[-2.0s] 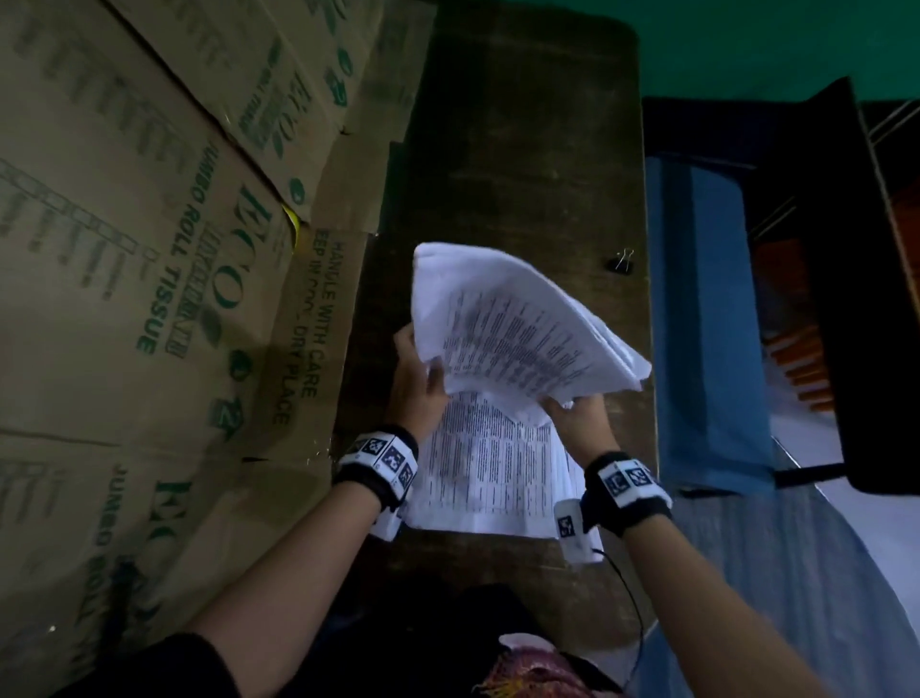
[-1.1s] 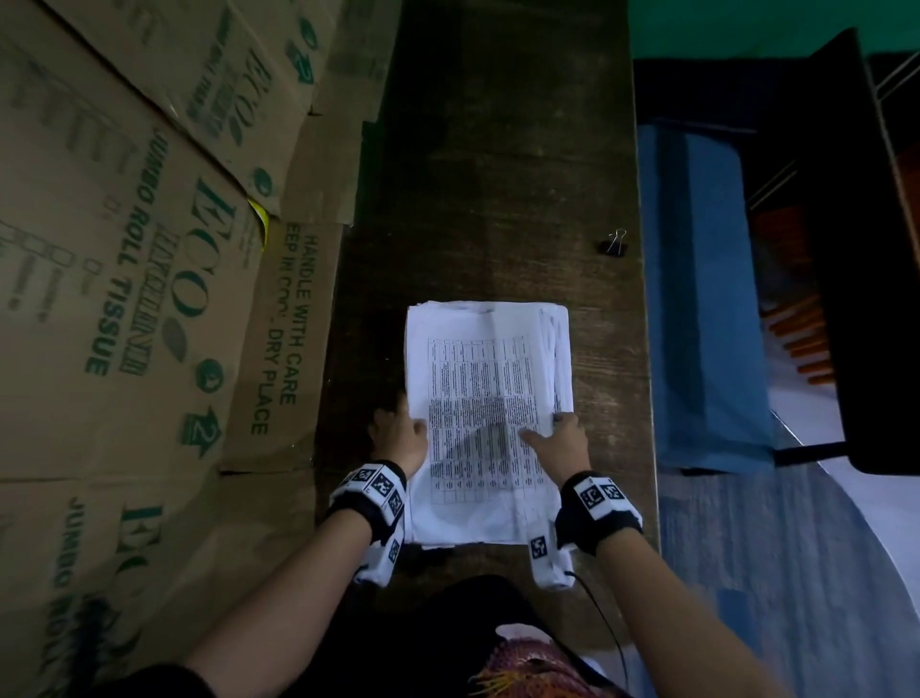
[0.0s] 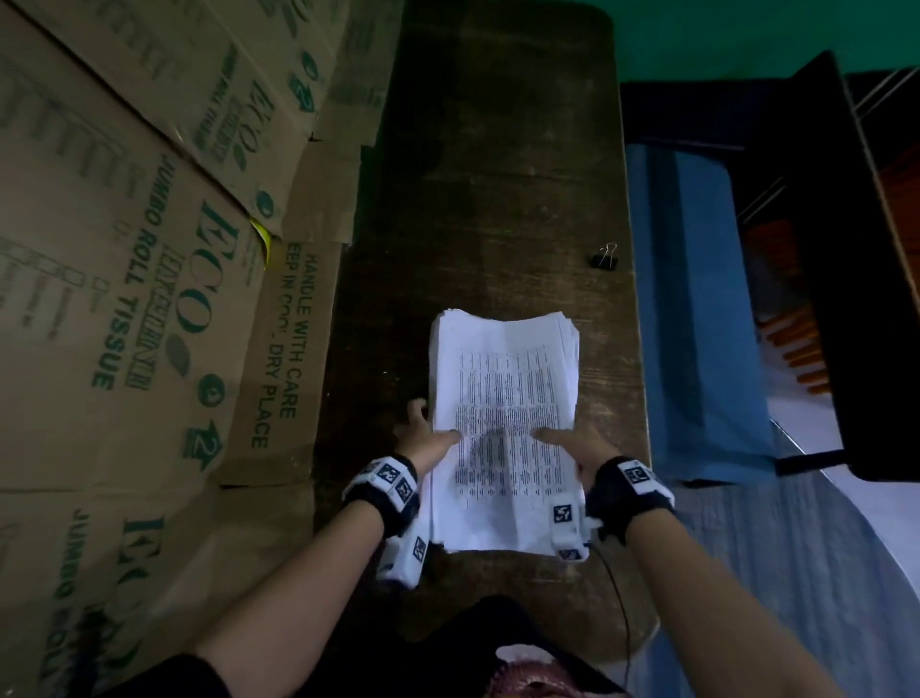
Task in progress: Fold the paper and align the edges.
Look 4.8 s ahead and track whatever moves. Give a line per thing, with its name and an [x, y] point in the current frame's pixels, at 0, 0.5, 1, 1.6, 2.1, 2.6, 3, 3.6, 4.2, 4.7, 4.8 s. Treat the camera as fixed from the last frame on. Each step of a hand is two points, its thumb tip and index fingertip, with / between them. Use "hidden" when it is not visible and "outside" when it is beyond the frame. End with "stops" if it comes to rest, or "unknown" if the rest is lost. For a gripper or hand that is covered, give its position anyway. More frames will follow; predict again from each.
stack of printed white papers: [506, 432] [527, 343] [523, 373] [522, 383] [523, 374] [525, 361] [523, 366] [517, 374] [512, 364] [524, 358] [514, 385]
left hand: [461, 428]/[423, 401] [433, 387]/[424, 357] [454, 359]/[439, 331] [467, 374]/[440, 334] [466, 360]/[450, 320] [465, 370]/[449, 335] [455, 384]/[443, 352] [442, 419]/[428, 400] [443, 342]/[421, 297] [459, 334]/[444, 298] [457, 332]/[439, 293]
right hand: [522, 432]/[559, 424] [567, 398]/[582, 384] [575, 388]/[593, 344] [570, 406]/[590, 363] [576, 380]/[589, 359] [544, 431]/[551, 420] [563, 409]/[572, 376] [579, 387]/[592, 351] [573, 361]/[598, 320] [572, 354]/[596, 323] [558, 349]/[587, 317]

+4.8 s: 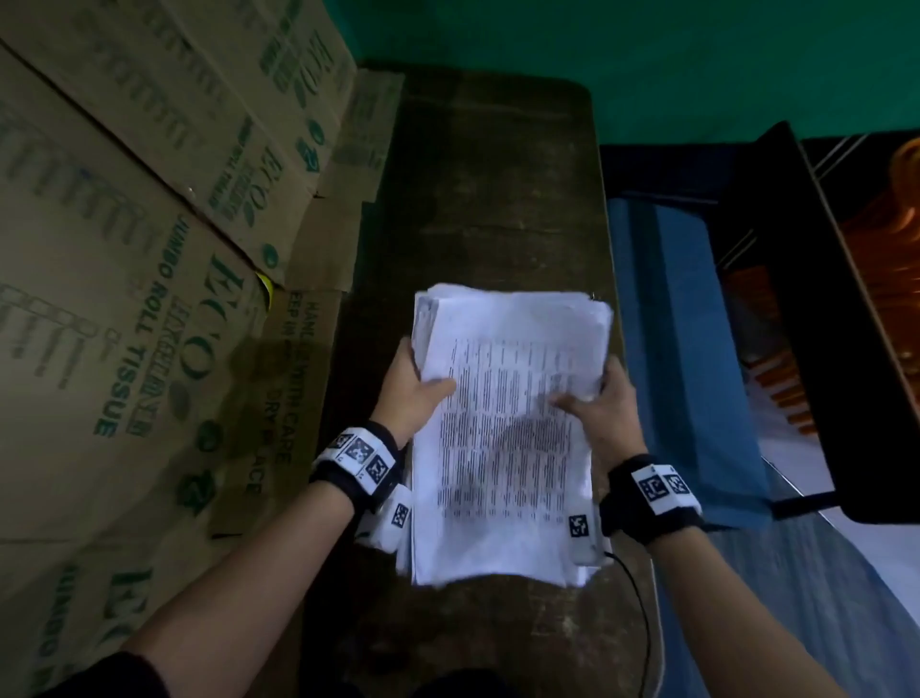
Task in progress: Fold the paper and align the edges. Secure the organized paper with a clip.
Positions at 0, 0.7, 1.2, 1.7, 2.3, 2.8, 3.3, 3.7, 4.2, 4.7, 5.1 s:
stack of printed white papers: [506, 432] [489, 460] [489, 458] [490, 458] [489, 454] [486, 452] [481, 450] [482, 448] [486, 446] [486, 406] [514, 353]
black binder clip: [591, 307] [591, 307] [550, 315] [508, 324] [484, 344] [480, 344] [482, 346] [480, 343] [488, 345] [506, 308] [514, 253]
left hand: [450, 380]/[434, 343] [433, 369]/[412, 357] [454, 370]/[445, 349] [453, 364]/[436, 356] [461, 365]/[454, 364] [458, 364]/[457, 359] [460, 359]/[456, 358] [456, 365]/[444, 351] [458, 354]/[454, 347] [460, 424]/[450, 395] [481, 362]/[470, 337]
right hand: [548, 397]/[575, 366] [524, 374]/[547, 382] [586, 307]/[591, 290] [512, 318]/[520, 317] [489, 345]/[493, 339] [486, 338]/[490, 333] [481, 352]/[488, 343] [492, 342]/[493, 344] [485, 383]/[484, 332] [497, 335]/[490, 313] [549, 409]/[555, 400]

